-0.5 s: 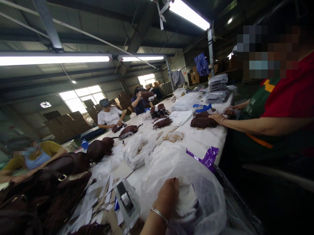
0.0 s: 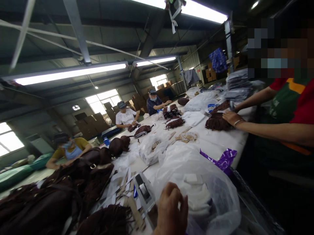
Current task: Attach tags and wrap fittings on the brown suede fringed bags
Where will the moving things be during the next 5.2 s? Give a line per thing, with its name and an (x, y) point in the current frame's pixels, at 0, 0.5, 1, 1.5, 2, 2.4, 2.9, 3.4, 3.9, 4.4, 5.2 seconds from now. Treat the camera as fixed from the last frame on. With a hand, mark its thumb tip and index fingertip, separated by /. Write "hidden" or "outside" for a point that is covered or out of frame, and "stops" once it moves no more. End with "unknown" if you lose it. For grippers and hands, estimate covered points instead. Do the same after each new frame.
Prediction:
brown suede fringed bag: (105, 222) outside outside hidden hidden hidden outside outside outside outside outside

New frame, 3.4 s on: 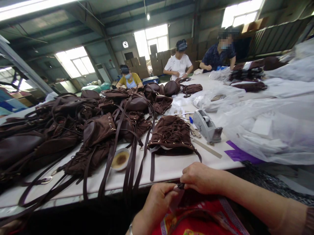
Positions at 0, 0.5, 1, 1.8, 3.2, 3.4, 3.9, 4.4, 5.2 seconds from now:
brown suede fringed bag: (171, 135) (171, 135) (173, 134) (178, 132) (171, 134) (171, 134) (166, 136) (164, 138) (169, 134)
white tissue paper sheet: (177, 198) (176, 196) (183, 186) (183, 172) (184, 167) (184, 166) (180, 163) (176, 170) (177, 164)
left hand: (175, 194)/(182, 197) (178, 190)/(183, 195) (182, 178)/(183, 191) (183, 165)/(184, 176) (188, 164)/(187, 163) (187, 178)/(184, 170) (170, 173)/(174, 174) (171, 176)/(173, 176) (167, 165)/(169, 165)
right hand: (186, 187)/(188, 187) (189, 182)/(189, 181) (186, 180)/(188, 181) (194, 168)/(193, 168) (188, 156)/(186, 155) (187, 153)/(188, 153) (192, 152)/(190, 153) (183, 168)/(184, 173) (184, 172)/(183, 176)

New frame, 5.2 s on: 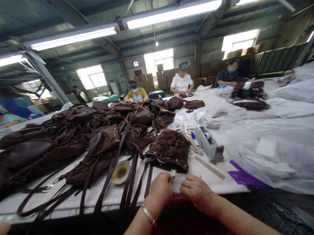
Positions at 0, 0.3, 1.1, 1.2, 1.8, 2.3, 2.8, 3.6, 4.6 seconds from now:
left hand: (168, 182)/(169, 183) (167, 183)/(170, 186) (167, 182)/(169, 185) (168, 182)/(170, 185) (169, 180)/(170, 183) (168, 180)/(170, 185) (167, 183)/(172, 180) (177, 194)/(177, 191) (175, 189)/(178, 186)
right hand: (184, 192)/(184, 196) (182, 182)/(177, 179) (184, 181)/(181, 185) (183, 178)/(181, 183) (179, 180)/(173, 178) (182, 182)/(178, 187) (181, 184)/(180, 187) (186, 189)/(177, 185) (203, 164)/(204, 166)

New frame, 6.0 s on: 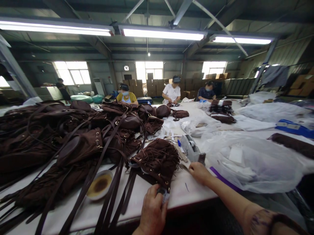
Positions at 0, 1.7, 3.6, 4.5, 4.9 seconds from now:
tan cardboard strip: (185, 168) (186, 167) (187, 166) (187, 187) (177, 204)
left hand: (162, 200)/(165, 197) (162, 200)/(163, 197) (164, 197)/(163, 195) (163, 200)/(166, 197) (170, 185)/(167, 191)
right hand: (191, 169)/(190, 173) (193, 174)/(192, 175) (195, 168)/(191, 170) (194, 191)/(196, 195) (181, 207)/(185, 211)

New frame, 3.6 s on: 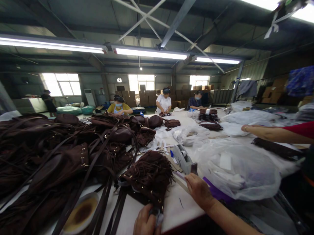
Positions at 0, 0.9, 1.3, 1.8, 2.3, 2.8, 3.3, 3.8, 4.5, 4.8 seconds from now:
white tissue paper sheet: (158, 216) (159, 218) (159, 211) (159, 215) (155, 218) (153, 219) (152, 217) (151, 219) (150, 222) (149, 221)
tan cardboard strip: (181, 179) (182, 204) (172, 226) (166, 226) (162, 225) (162, 225) (156, 220) (152, 210) (152, 216) (154, 219)
left hand: (157, 220)/(157, 218) (156, 223)/(159, 219) (162, 204)/(159, 211) (164, 212)/(162, 223) (157, 217)/(159, 222) (157, 220)/(161, 224) (155, 218)/(156, 224) (155, 224)/(157, 234) (155, 223)/(158, 222) (154, 225)/(159, 225)
right hand: (189, 181)/(185, 183) (189, 207)/(191, 212) (176, 230)/(181, 234) (164, 218)/(164, 224) (157, 212)/(157, 216) (157, 213)/(158, 221) outside/(157, 228) (158, 214)/(155, 222) (157, 218)/(152, 218) (154, 213)/(154, 222)

